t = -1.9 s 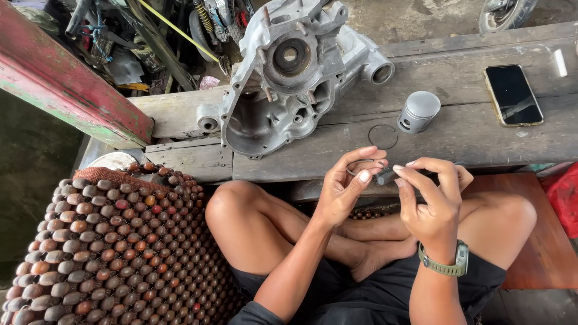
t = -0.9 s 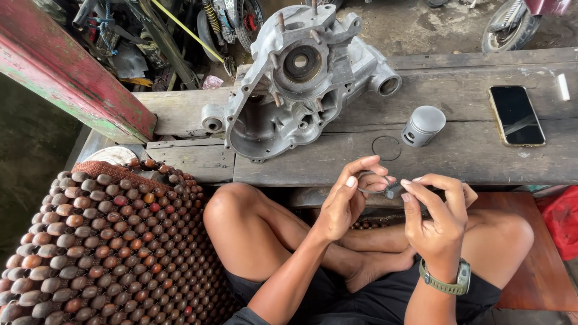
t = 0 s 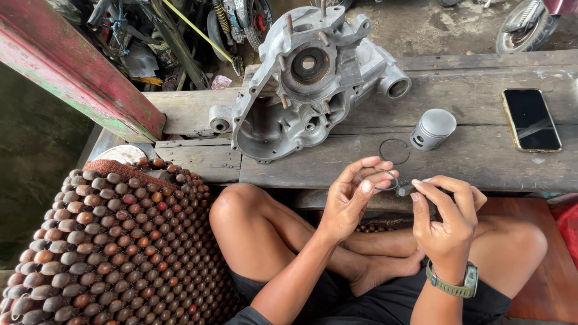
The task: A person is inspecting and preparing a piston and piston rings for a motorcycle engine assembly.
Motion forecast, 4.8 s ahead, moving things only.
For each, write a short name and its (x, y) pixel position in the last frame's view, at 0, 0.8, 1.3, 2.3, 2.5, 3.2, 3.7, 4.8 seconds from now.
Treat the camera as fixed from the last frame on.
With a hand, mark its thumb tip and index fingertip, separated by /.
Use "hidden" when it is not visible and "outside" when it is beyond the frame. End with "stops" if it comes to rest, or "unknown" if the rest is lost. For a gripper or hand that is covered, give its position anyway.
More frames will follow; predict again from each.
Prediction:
left hand: (371, 184)/(378, 160) (378, 187)/(378, 167) (378, 186)/(376, 160) (360, 177)/(376, 159) (361, 178)/(374, 162) (367, 184)/(379, 156) (362, 178)/(379, 157) (366, 181)/(381, 170)

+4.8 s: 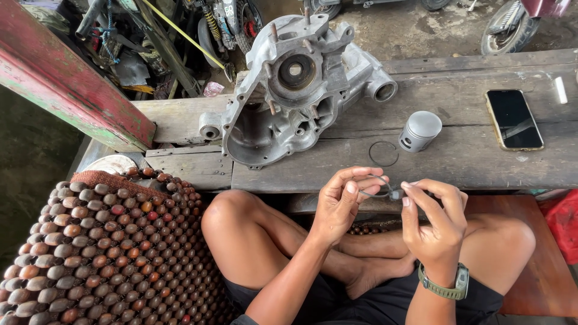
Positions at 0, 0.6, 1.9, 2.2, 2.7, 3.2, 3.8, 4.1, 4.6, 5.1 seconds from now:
left hand: (355, 184)/(370, 173) (354, 186)/(368, 174) (362, 189)/(369, 163) (363, 189)/(369, 164) (363, 191)/(363, 161) (360, 188)/(366, 161) (365, 191)/(364, 160) (365, 193)/(365, 161) (370, 197)/(366, 166) (370, 199)/(364, 163)

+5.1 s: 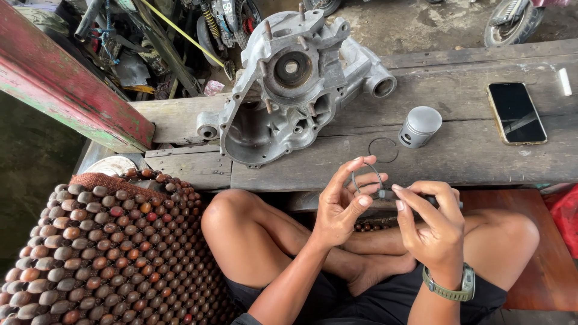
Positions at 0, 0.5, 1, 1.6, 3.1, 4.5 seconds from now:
thin metal piston ring: (367, 178) (368, 178) (370, 179) (369, 179) (386, 187) (393, 194)
small dark brush tool: (387, 194) (389, 192) (390, 192) (389, 194) (399, 205) (402, 207)
left hand: (369, 198)/(363, 161) (367, 199)/(363, 158) (362, 198)/(363, 157) (368, 199)/(363, 157) (383, 208)/(381, 168) (392, 217)/(389, 177)
right hand: (403, 197)/(397, 187) (405, 197)/(399, 186) (406, 199)/(401, 186) (406, 202)/(400, 188) (414, 213)/(407, 199) (417, 216)/(409, 205)

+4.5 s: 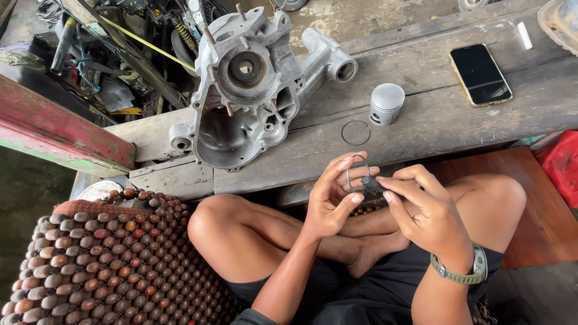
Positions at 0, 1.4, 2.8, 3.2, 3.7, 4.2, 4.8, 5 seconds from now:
thin metal piston ring: (359, 173) (349, 176) (343, 176) stops
small dark brush tool: (373, 185) (364, 185) (365, 184) (360, 191) (363, 186) (358, 191) stops
left hand: (362, 196)/(352, 158) (352, 195)/(346, 162) (339, 199)/(335, 167) (339, 198)/(334, 168) stops
right hand: (389, 191)/(378, 182) (379, 189)/(369, 181) (378, 192)/(373, 181) (375, 200)/(367, 186) (377, 194)/(370, 180) (374, 200)/(366, 186) stops

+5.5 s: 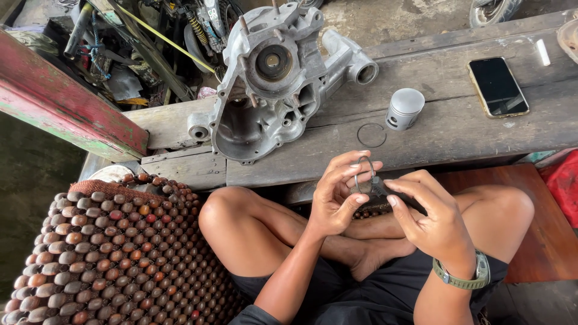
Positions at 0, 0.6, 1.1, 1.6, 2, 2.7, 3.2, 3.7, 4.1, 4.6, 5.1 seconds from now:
thin metal piston ring: (365, 175) (365, 177) (367, 177) (370, 178) (369, 178) (366, 176) (364, 177) (367, 177) (368, 177) (380, 186) (383, 192)
left hand: (364, 198)/(359, 170) (361, 200)/(357, 170) (360, 199)/(360, 171) (364, 200)/(364, 173) (364, 200)/(362, 172) (361, 197)/(361, 170) (359, 198)/(359, 171) (362, 198)/(362, 170) (363, 198)/(365, 170) (377, 207)/(380, 167) (378, 210)/(384, 176)

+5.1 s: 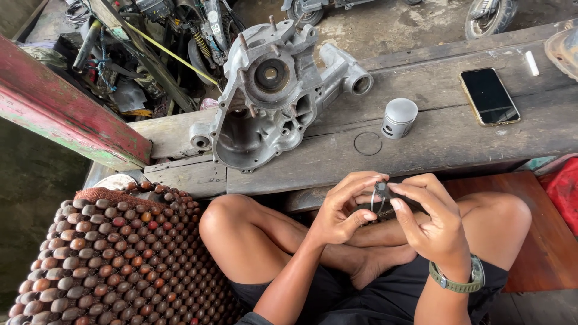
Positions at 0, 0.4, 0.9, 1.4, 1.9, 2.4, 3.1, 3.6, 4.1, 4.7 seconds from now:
left hand: (372, 215)/(378, 181) (372, 212)/(381, 178) (373, 217)/(382, 181) (372, 215)/(377, 175) (372, 217)/(381, 182) (373, 216)/(381, 181) (372, 215)/(379, 184) (365, 216)/(373, 183) (362, 212)/(367, 179) (366, 213)/(362, 172)

